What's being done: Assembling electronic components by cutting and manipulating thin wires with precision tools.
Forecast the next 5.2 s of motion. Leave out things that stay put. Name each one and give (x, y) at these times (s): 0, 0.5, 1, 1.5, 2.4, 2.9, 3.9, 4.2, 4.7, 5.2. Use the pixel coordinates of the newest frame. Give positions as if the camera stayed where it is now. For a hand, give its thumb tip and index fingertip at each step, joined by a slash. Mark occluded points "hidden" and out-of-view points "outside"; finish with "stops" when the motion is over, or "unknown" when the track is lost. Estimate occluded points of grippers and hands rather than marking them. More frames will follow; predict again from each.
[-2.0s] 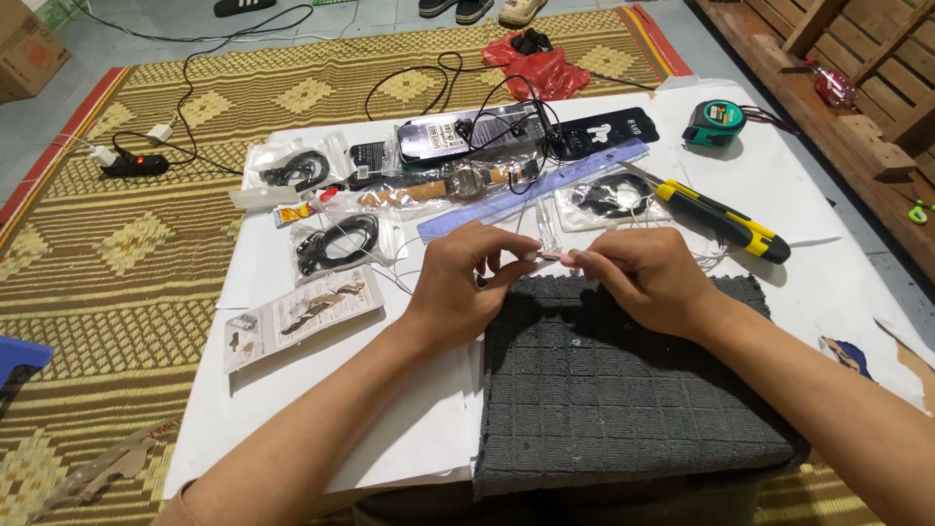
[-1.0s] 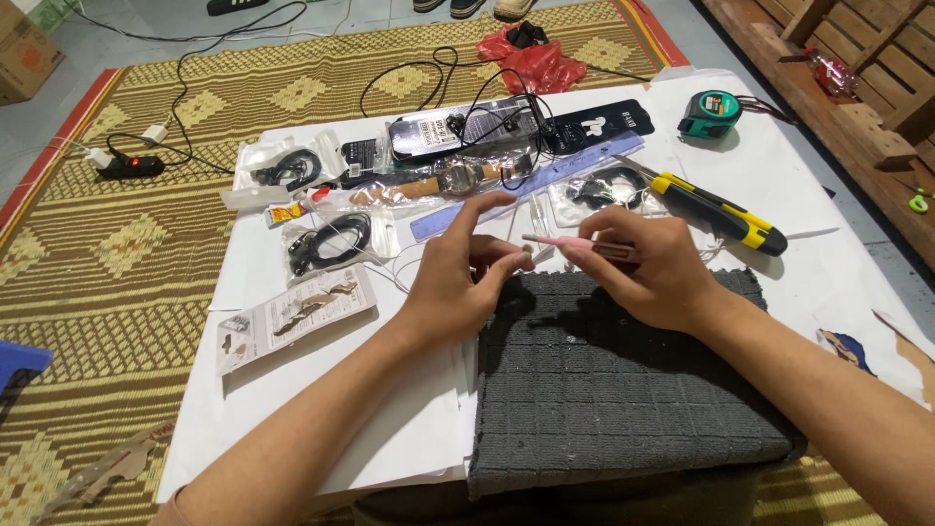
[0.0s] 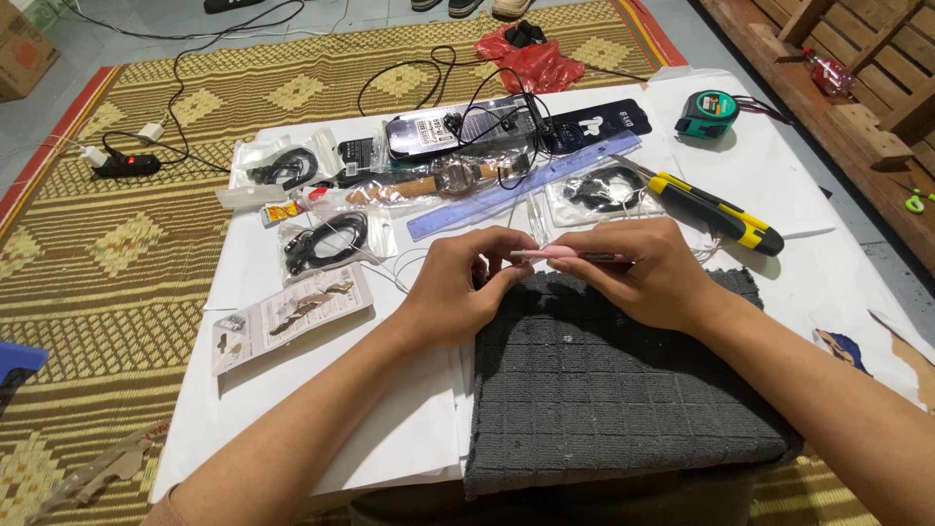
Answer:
pink precision tool: (564, 254) (558, 261) (559, 257) (578, 242) (571, 253) (578, 262) (602, 247) (596, 260) (598, 254) (587, 247)
white wired earphones: (520, 262) (532, 269) (533, 266) (521, 245) (519, 256) (528, 269) (523, 261) (524, 262) (526, 264) (539, 266)
left hand: (524, 271)/(535, 248) (535, 276)/(541, 257) (525, 265)/(531, 248) (525, 255)/(524, 237) (531, 268)/(528, 248) (538, 278)/(535, 257) (529, 273)/(529, 241) (528, 275)/(530, 243) (532, 280)/(533, 253) (535, 291)/(533, 279)
right hand: (559, 261)/(549, 247) (554, 267)/(544, 254) (558, 272)/(547, 258) (571, 249)/(565, 238) (560, 252)/(560, 246) (573, 264)/(572, 268) (586, 242)/(590, 224) (565, 264)/(566, 254) (569, 257)/(573, 251) (578, 241)/(574, 234)

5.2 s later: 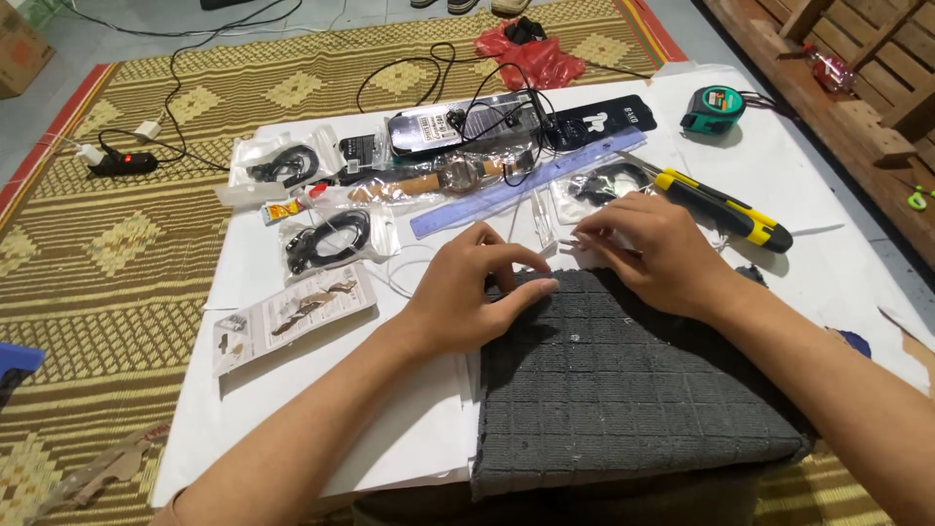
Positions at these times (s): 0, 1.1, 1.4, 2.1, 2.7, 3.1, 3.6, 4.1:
white wired earphones: (546, 263) (541, 269) (529, 274) (520, 269) (522, 264) (524, 269) stops
left hand: (542, 288)/(539, 276) (549, 275)/(553, 244) (537, 261)/(536, 257) (526, 250)/(522, 238) (525, 250)/(528, 239) (526, 254)/(527, 236) (528, 259)/(536, 247) (533, 264)/(539, 250)
right hand: (585, 238)/(581, 232) (545, 267)/(551, 276) (548, 271)/(537, 264) (539, 201)/(523, 183) (550, 236)/(539, 221) (547, 243)/(558, 232) (558, 222)/(551, 225) (550, 236)/(542, 230)

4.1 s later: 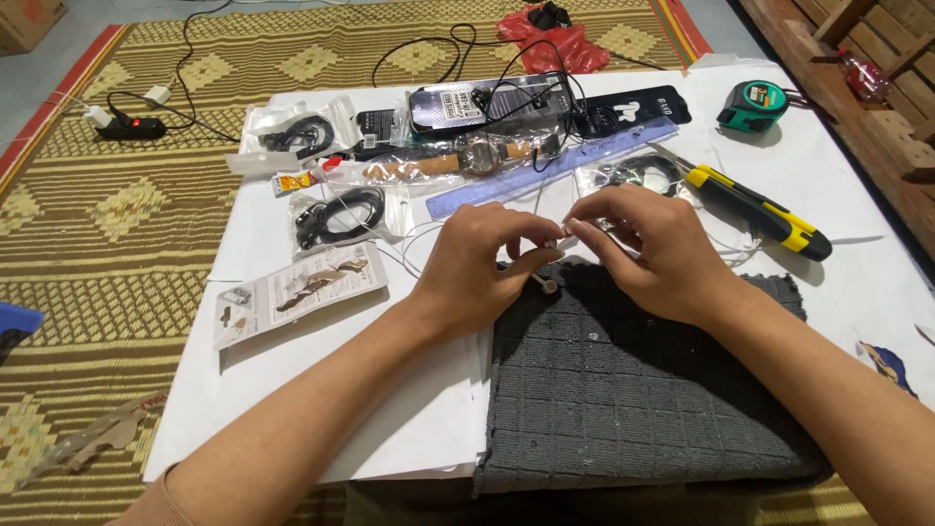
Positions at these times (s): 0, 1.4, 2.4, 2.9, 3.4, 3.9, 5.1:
white wired earphones: (551, 262) (551, 259) (551, 263) (549, 263) (553, 272) (553, 273) (548, 281)
left hand: (557, 252)/(565, 238) (558, 254)/(556, 234) (558, 257)/(559, 237) (559, 258)/(558, 221) (554, 263)/(559, 256) (555, 264)/(551, 257) (539, 228)/(528, 220)
right hand: (577, 224)/(570, 217) (639, 180)/(648, 164) (681, 156)/(698, 151) (681, 152)/(701, 151) (639, 173)/(660, 161) (647, 168)/(669, 158) (567, 266)/(620, 258)

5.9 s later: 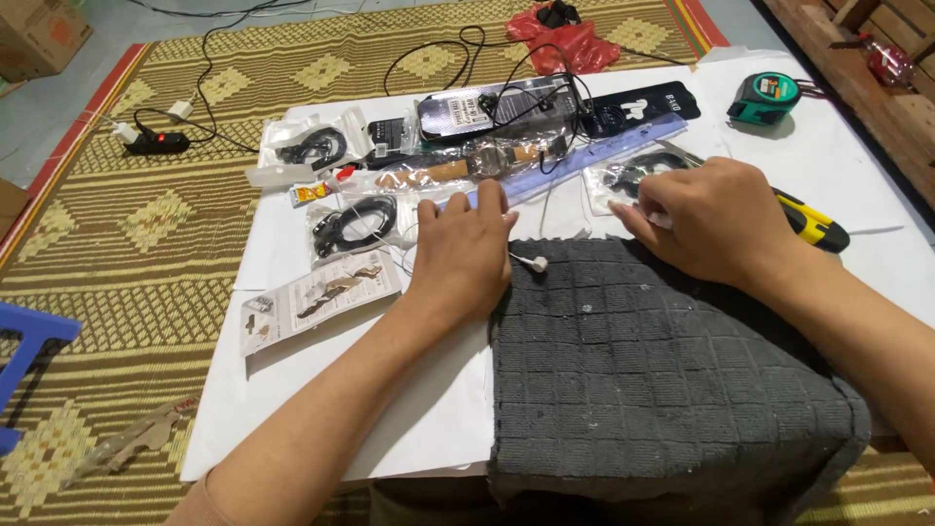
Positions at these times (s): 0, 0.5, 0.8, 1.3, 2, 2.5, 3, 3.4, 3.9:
white wired earphones: (532, 262) (533, 275) (557, 248) (569, 248) (549, 231) (537, 220) stops
left hand: (514, 214)/(497, 217) (534, 219)/(531, 219) (565, 251)/(556, 247) (571, 254)/(562, 247) (560, 233)/(548, 228) (542, 229)/(532, 224) (585, 279)/(569, 271) (566, 254)/(541, 250) (545, 229)/(542, 225)
right hand: (623, 204)/(663, 221) (648, 227)/(657, 215) (638, 218)/(640, 201) (595, 267)/(615, 253) (631, 251)/(659, 219) (647, 235)/(684, 213) (642, 222)/(660, 205) (634, 257)/(651, 240) (663, 272)/(689, 271)

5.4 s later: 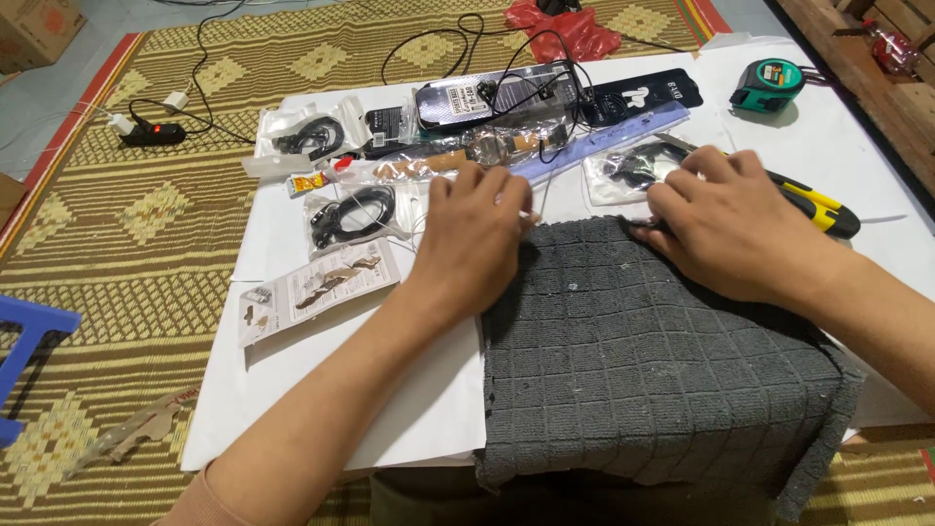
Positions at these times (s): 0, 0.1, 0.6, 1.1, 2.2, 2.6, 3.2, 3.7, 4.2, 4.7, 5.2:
pink precision tool: hidden hidden hidden (589, 270) (640, 251) (640, 253) (635, 254) (641, 257) (638, 266) stops
white wired earphones: (532, 218) (555, 238) (554, 271) (560, 266) (583, 245) (584, 246) (578, 245) (579, 250) (575, 258) stops
dark grey checked cloth: (654, 351) (655, 349) (664, 373) stops
left hand: (531, 209)/(521, 204) (561, 227)/(544, 219) (571, 266)/(560, 259) (564, 262)/(567, 251) (573, 249)/(582, 234) (571, 252)/(580, 238) (571, 252)/(570, 235) (567, 253)/(575, 240) (574, 253)/(584, 240) (572, 257)/(581, 250) (564, 248)/(570, 243)
right hand: (638, 234)/(667, 212) (635, 233)/(665, 213) (662, 166)/(667, 183) (580, 278)/(590, 260) (604, 252)/(616, 241) (600, 255)/(605, 244) (600, 253)/(601, 239) (597, 256)/(589, 237) (595, 265)/(587, 247) stops

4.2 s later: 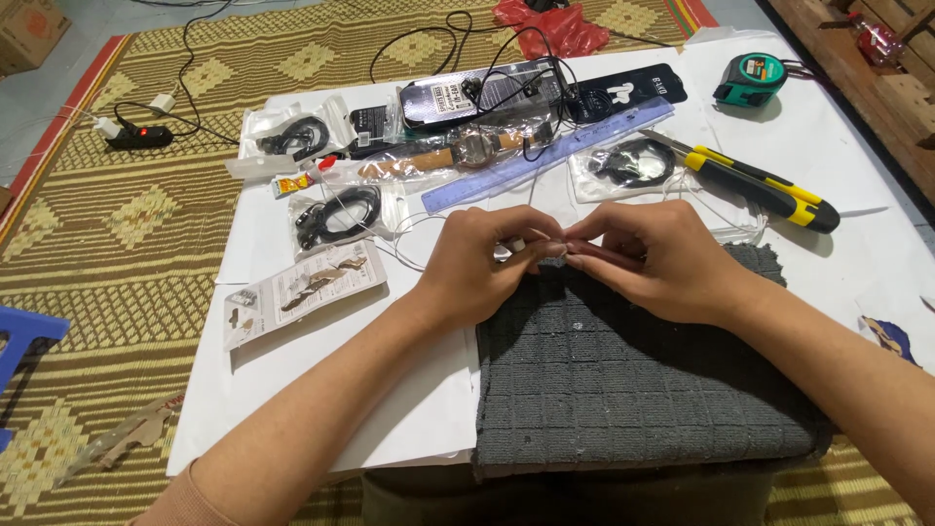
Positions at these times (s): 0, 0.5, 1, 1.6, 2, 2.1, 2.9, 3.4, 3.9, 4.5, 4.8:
left hand: (556, 246)/(566, 232) (555, 250)/(563, 243) (547, 242)/(553, 236) (541, 239)/(539, 243) (543, 240)/(540, 241) (547, 248)/(546, 247) (546, 247)/(549, 247) (550, 254)/(549, 256) (543, 249)/(543, 245) stops
right hand: (578, 258)/(569, 240) (580, 257)/(571, 251) (576, 255)/(567, 247) (578, 250)/(567, 234) (575, 252)/(562, 235) (574, 250)/(560, 234) (573, 253)/(559, 238) (574, 253)/(568, 199) (576, 247)/(567, 202) (582, 235)/(567, 195) (584, 240)/(567, 200)

